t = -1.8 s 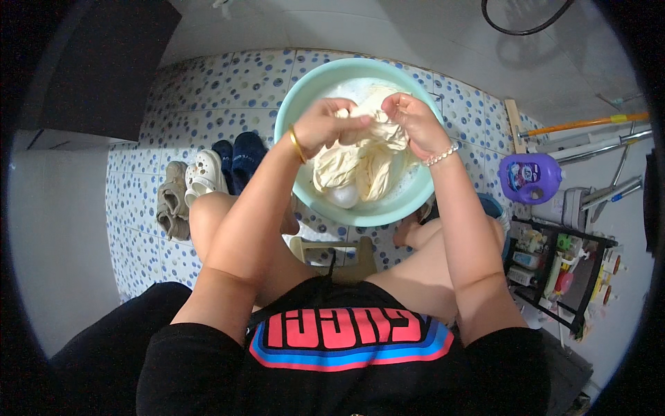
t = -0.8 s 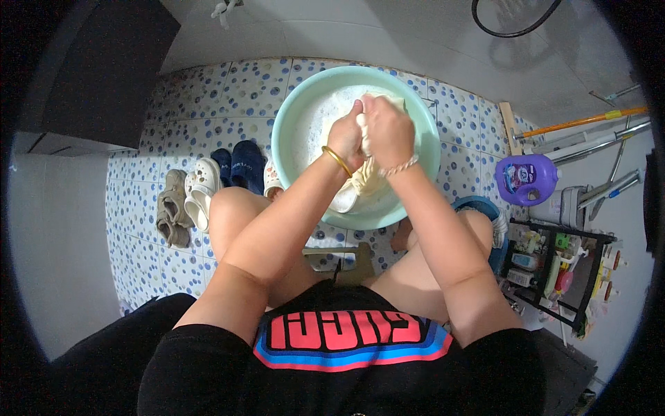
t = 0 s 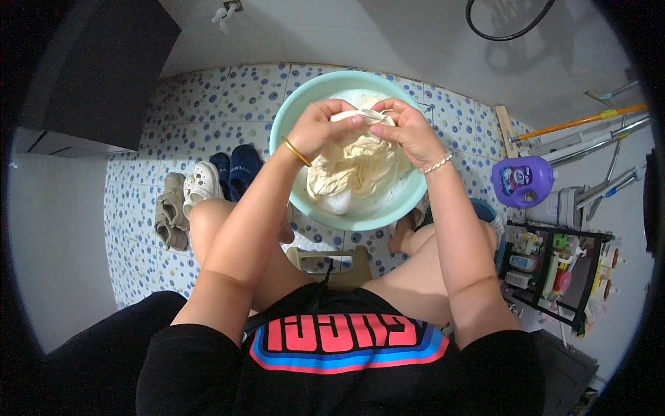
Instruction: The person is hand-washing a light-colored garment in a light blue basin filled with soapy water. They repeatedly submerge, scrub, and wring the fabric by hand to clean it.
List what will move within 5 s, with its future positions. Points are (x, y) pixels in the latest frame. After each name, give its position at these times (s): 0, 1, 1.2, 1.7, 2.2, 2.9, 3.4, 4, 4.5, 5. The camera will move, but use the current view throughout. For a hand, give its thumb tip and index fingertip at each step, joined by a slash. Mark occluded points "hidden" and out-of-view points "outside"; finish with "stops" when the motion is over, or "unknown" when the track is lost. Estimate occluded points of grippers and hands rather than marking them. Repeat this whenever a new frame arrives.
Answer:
cream-colored garment: (359, 156) (364, 144) (377, 125) (349, 146) (361, 144) (378, 151) (359, 151) (349, 140) (373, 144) (374, 136)
left hand: (360, 119)/(360, 119) (351, 101)/(366, 110) (346, 97)/(362, 110) (322, 81)/(345, 97) (349, 95)/(360, 99) (386, 108)/(392, 122) (351, 98)/(358, 110) (260, 68)/(293, 74) (335, 106)/(361, 111) (325, 105)/(340, 117)
right hand: (372, 127)/(371, 112) (353, 105)/(366, 116) (337, 122)/(348, 128) (358, 119)/(366, 123) (389, 101)/(386, 100) (386, 97)/(391, 115) (383, 128)/(382, 125) (415, 127)/(407, 119) (406, 106)/(394, 98) (322, 139)/(334, 149)

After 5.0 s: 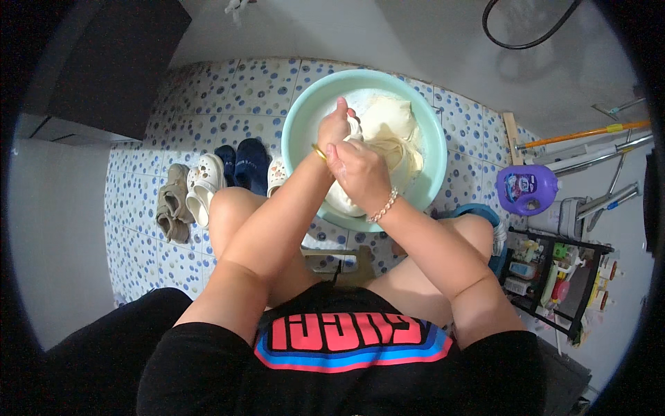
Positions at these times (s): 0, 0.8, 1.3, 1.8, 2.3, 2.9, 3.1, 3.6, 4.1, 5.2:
cream-colored garment: (390, 137) (391, 140) (378, 140) (399, 131) (376, 156) (366, 140) (373, 132) (405, 126) (378, 147) (374, 140)
left hand: (340, 103)/(355, 116) (369, 151)/(370, 126) (348, 99)/(358, 103) (366, 102)/(376, 117) (380, 107)/(389, 126) (332, 74)/(350, 81) (321, 73)/(340, 74) (364, 106)/(379, 118) (377, 128)/(379, 121) (362, 120)/(377, 124)
right hand: (339, 138)/(350, 148) (416, 105)/(404, 109) (399, 113)/(403, 101) (361, 115)/(369, 126) (385, 99)/(388, 116) (386, 165)/(383, 143) (411, 121)/(409, 110) (366, 114)/(373, 118) (396, 87)/(389, 109) (365, 116)/(373, 124)

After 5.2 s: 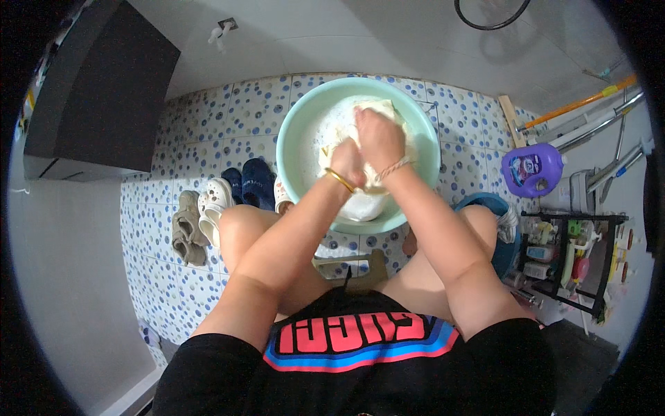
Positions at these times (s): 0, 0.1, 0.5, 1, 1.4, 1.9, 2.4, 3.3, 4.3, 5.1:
cream-colored garment: (364, 146) (369, 129) (366, 151) (383, 152) (400, 155) (402, 150) (367, 169) (375, 146) (374, 134) (372, 138)
left hand: (350, 128)/(366, 129) (352, 128)/(368, 129) (351, 120)/(359, 123) (359, 152)/(351, 156) (343, 131)/(349, 136) (357, 61)/(367, 70) (340, 161)/(337, 143) (334, 141)/(324, 137) (337, 117)/(350, 123) (328, 137)/(327, 139)
right hand: (349, 124)/(359, 130) (351, 118)/(360, 126) (364, 110)/(370, 133) (410, 120)/(393, 118) (469, 115)/(452, 110) (473, 111)/(456, 103) (409, 148)/(409, 139) (345, 144)/(349, 143) (330, 134)/(339, 129) (346, 136)/(345, 124)

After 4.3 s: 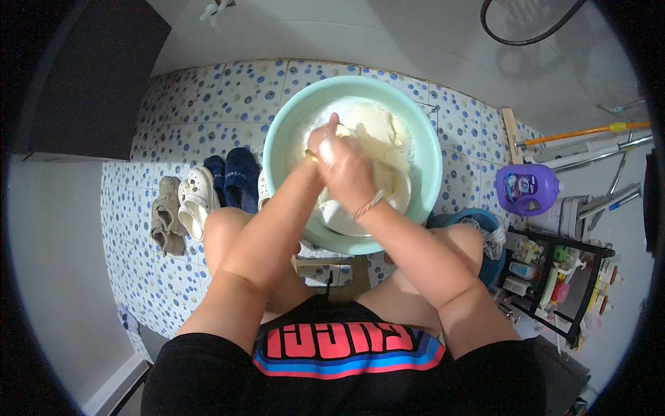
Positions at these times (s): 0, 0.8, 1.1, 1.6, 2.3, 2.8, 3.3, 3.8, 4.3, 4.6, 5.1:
cream-colored garment: (376, 144) (372, 143) (350, 149) (386, 151) (363, 187) (374, 158) (381, 166) (374, 149) (383, 166) (383, 168) (362, 168)
left hand: (336, 117)/(351, 127) (323, 136)/(322, 137) (332, 98)/(356, 113) (356, 119)/(368, 123) (346, 109)/(364, 137) (356, 112)/(367, 121) (370, 114)/(375, 134) (358, 115)/(371, 137) (386, 133)/(390, 152) (364, 151)/(352, 136) (355, 130)/(362, 135)
right hand: (329, 141)/(339, 136) (344, 138)/(344, 125) (356, 117)/(350, 116) (352, 151)/(358, 142) (369, 184)/(371, 170) (362, 156)/(364, 145) (390, 115)/(389, 126) (367, 146)/(370, 150) (414, 123)/(405, 137) (447, 123)/(429, 132) (387, 176)/(394, 151)

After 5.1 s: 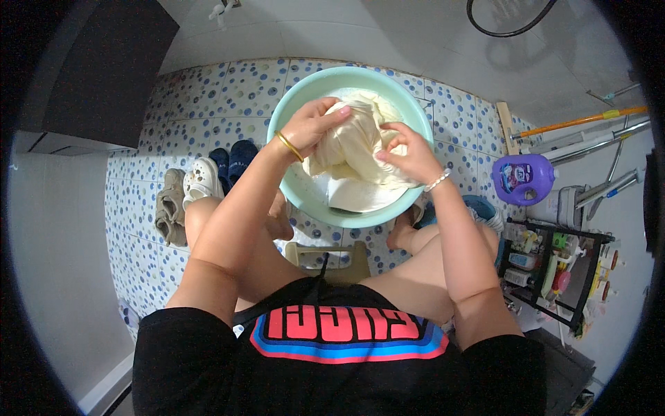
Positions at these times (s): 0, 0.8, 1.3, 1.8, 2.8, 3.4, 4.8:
cream-colored garment: (356, 144) (376, 148) (399, 151) (396, 146) (356, 139) (352, 142) (361, 138)
left hand: (348, 107)/(355, 113) (364, 112)/(368, 117) (391, 152)/(376, 110) (362, 129)/(360, 119) (337, 98)/(350, 97) (347, 101)/(361, 107) (350, 100)/(353, 76)
right hand: (379, 151)/(386, 130) (422, 132)/(425, 116) (432, 115)/(419, 113) (452, 112)/(443, 113) (398, 115)/(393, 112) (362, 149)/(372, 146) (377, 119)/(381, 116)

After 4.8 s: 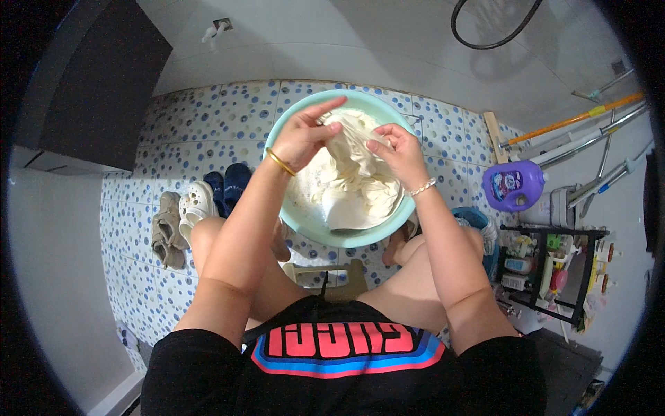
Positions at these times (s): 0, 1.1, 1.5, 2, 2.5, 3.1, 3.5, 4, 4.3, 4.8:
cream-colored garment: (353, 161) (323, 159) (358, 162) (358, 178) (350, 173) (361, 171) (368, 168) (347, 165) (357, 172) (367, 159)
left hand: (342, 125)/(344, 101) (275, 103)/(284, 89) (316, 157)/(317, 150) (333, 185)/(327, 174) (307, 182)/(311, 174) (354, 190)/(356, 175) (382, 211)/(360, 196) (352, 205)/(351, 195) (344, 179)/(345, 162) (321, 162)/(316, 151)
right hand: (368, 142)/(372, 138) (358, 161)/(365, 144) (403, 127)/(400, 120) (416, 208)/(408, 197) (381, 168)/(379, 165) (384, 163)/(377, 160) (426, 145)/(423, 140) (370, 178)/(376, 169) (363, 152)/(364, 145) (434, 111)/(434, 105)

